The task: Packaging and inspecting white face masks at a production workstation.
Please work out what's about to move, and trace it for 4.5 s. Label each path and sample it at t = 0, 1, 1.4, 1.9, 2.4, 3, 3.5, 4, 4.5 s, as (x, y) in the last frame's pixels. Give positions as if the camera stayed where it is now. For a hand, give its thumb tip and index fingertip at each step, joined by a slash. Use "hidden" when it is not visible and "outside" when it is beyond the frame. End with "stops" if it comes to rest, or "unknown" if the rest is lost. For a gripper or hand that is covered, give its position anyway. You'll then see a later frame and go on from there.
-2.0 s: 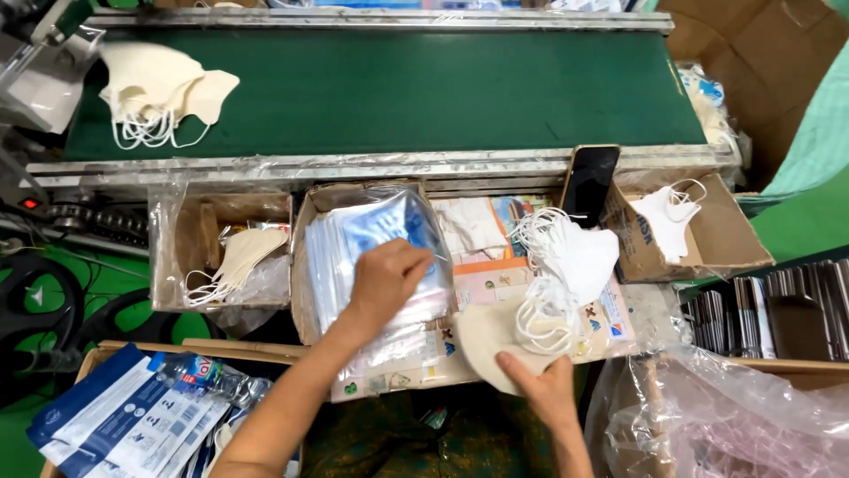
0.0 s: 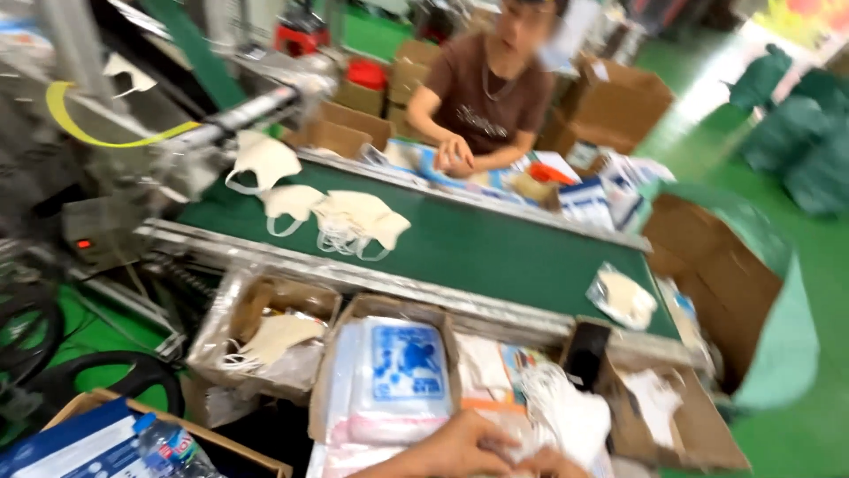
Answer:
stack of cream face masks: hidden outside (542, 476) outside outside (597, 388) hidden hidden hidden
clear plastic bag: (511, 445) outside (547, 466) outside outside (598, 377) hidden hidden hidden
left hand: (507, 474)/(518, 454) outside/(552, 439) (540, 453)/(549, 401) (541, 472)/(558, 430) (495, 448)/(509, 460) (494, 361)/(491, 332) (499, 370)/(501, 340) (472, 285)/(463, 248) (464, 294)/(453, 263)
right hand: outside/(524, 469) (615, 460)/(627, 456) outside outside outside (659, 419)/(676, 437) (573, 444)/(565, 429) (524, 463)/(513, 457) (522, 469)/(517, 476)

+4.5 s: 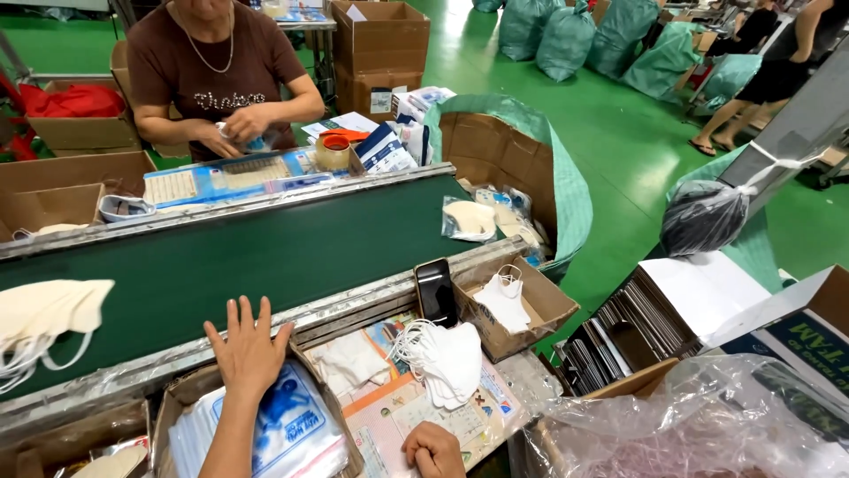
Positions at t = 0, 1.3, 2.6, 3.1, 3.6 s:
stack of cream face masks: (50, 316) (104, 299) (466, 374) (427, 423) (405, 449)
left hand: (289, 323)/(262, 298) (163, 321)/(158, 293) unknown
right hand: (421, 447)/(419, 457) (414, 437)/(412, 447) (418, 413)/(430, 388) (384, 437)/(386, 438) (389, 474)/(393, 460)

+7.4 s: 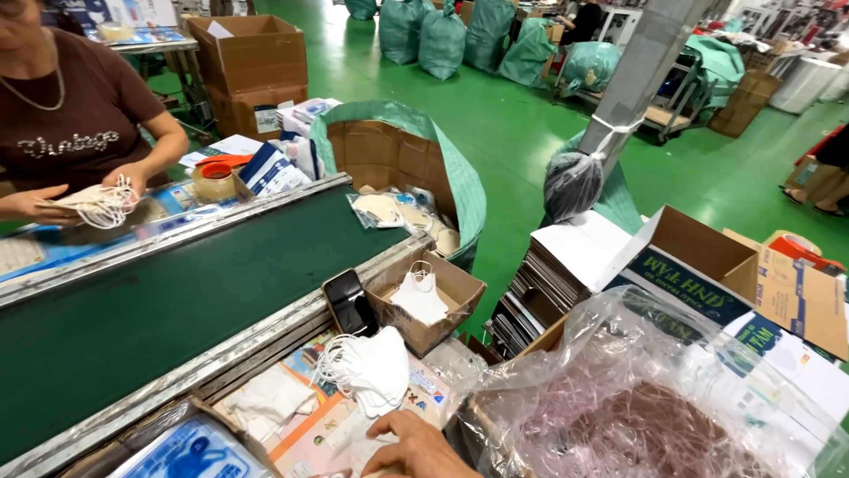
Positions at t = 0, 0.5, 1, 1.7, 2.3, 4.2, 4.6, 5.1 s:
stack of cream face masks: hidden hidden hidden outside outside outside (351, 473) hidden
clear plastic bag: (352, 451) (371, 475) (361, 472) outside outside outside (344, 464) hidden
right hand: (376, 477)/(370, 468) outside outside/(379, 474) (381, 439)/(374, 425) (473, 404)/(493, 384) (444, 476)/outside (389, 408)/(412, 405) (398, 374)/(391, 360)

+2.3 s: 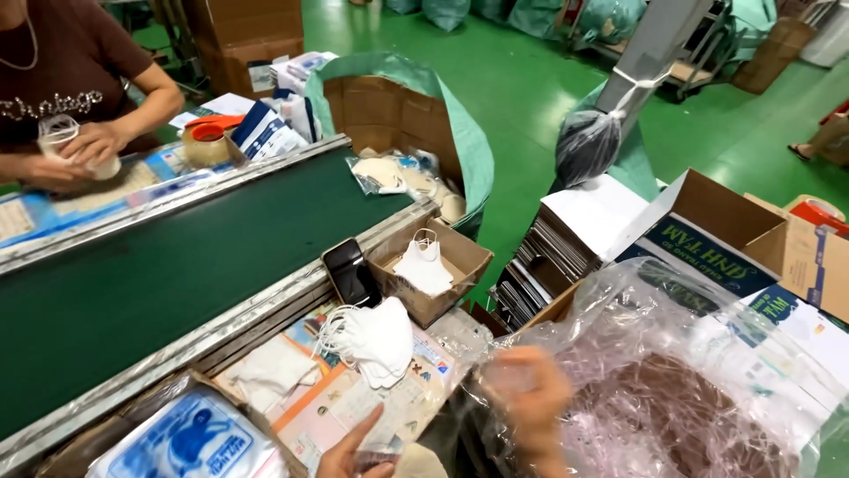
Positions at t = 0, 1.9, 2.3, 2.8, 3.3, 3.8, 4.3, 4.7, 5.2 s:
stack of cream face masks: (419, 465) (412, 468) (360, 441) hidden hidden hidden hidden hidden hidden
clear plastic bag: (405, 458) (397, 468) (353, 433) hidden hidden hidden hidden hidden hidden
stack of cream face masks: outside outside outside outside (145, 337) (455, 372) (359, 401) (357, 465) (361, 469)
left hand: (389, 462)/(384, 410) (319, 477)/outside (287, 414)/(267, 413) (90, 359)/outside (154, 380)/(146, 359) outside/(297, 433) (367, 459)/(325, 415) outside/(326, 464) outside/(314, 445)
right hand: (481, 374)/(501, 354) (452, 443)/(442, 454) (395, 378)/(418, 375) (402, 344)/(395, 331) (377, 380)/(371, 352) (409, 392)/(395, 358) (389, 405)/(393, 370) (401, 460)/(404, 385) outside/(360, 456)

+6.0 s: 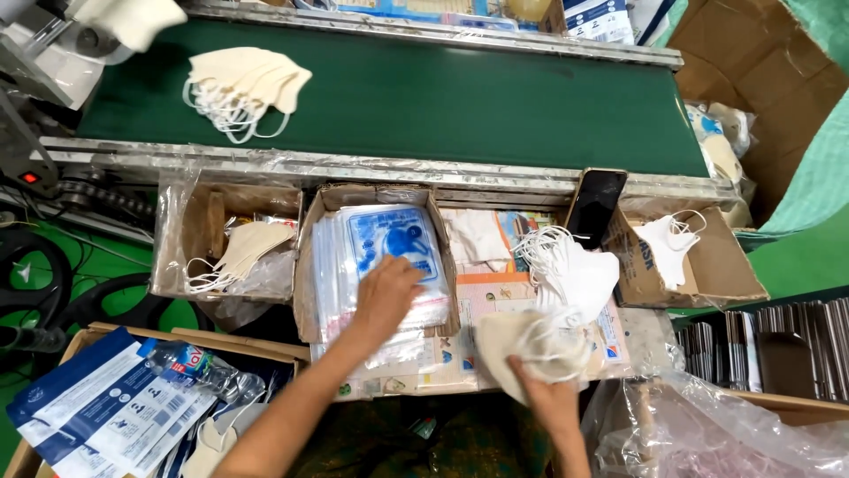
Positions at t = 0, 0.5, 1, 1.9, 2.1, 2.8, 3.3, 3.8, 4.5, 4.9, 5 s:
stack of cream face masks: (531, 352) (517, 357) (513, 344) (527, 341) (522, 335) (537, 375) (543, 401) (537, 351) (545, 379) (544, 412) (544, 416)
clear plastic bag: (387, 266) (405, 276) (481, 306) (521, 342) (523, 327) (534, 360) (533, 380) (529, 339) (535, 371) (535, 406) (538, 410)
left hand: (430, 289)/(430, 281) (447, 271)/(449, 275) (499, 333)/(507, 290) (523, 365)/(534, 339) (522, 361)/(534, 334) (526, 362)/(547, 323) (532, 379)/(555, 326) (520, 336)/(520, 275) (525, 353)/(541, 313) (498, 337)/(524, 334) (494, 335)/(506, 344)
right hand: (507, 363)/(511, 348) (502, 369)/(518, 335) (512, 335)/(536, 309) (528, 355)/(527, 336) (524, 360)/(526, 346) (559, 354)/(564, 331) (568, 334)/(577, 323) outside (589, 376)/(572, 350) (606, 406)/(587, 383) (612, 412)/(590, 399)

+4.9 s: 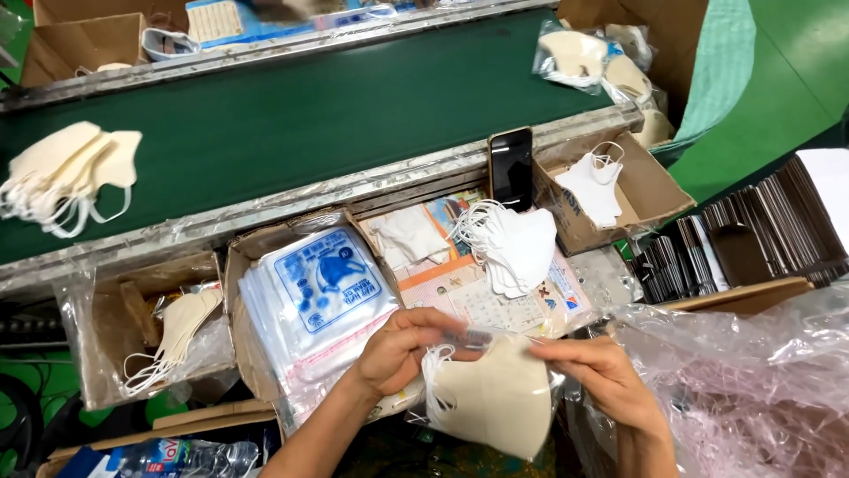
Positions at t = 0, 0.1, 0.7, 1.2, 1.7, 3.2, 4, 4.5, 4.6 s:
stack of cream face masks: (491, 396) (491, 401) (463, 270) hidden hidden hidden hidden hidden hidden
clear plastic bag: (491, 388) (493, 391) (462, 261) hidden hidden hidden hidden hidden hidden
stack of cream face masks: (69, 170) (69, 170) (69, 170) (197, 147) (327, 184) (472, 307) (477, 349) (468, 375) (464, 350)
left hand: (439, 333)/(463, 321) (433, 333)/(446, 338) (391, 252)/(386, 220) (262, 162)/(190, 99) (300, 205)/(302, 172) (443, 345)/(427, 303) (474, 373)/(438, 289) (458, 384)/(466, 344) (403, 343)/(403, 320)
right hand: (561, 362)/(539, 346) (567, 367)/(544, 361) (523, 258)/(544, 266) (518, 250)/(511, 241) (482, 283)/(487, 250) (490, 338)/(531, 285) (461, 365)/(483, 308) (445, 387)/(442, 356) (452, 373)/(450, 354)

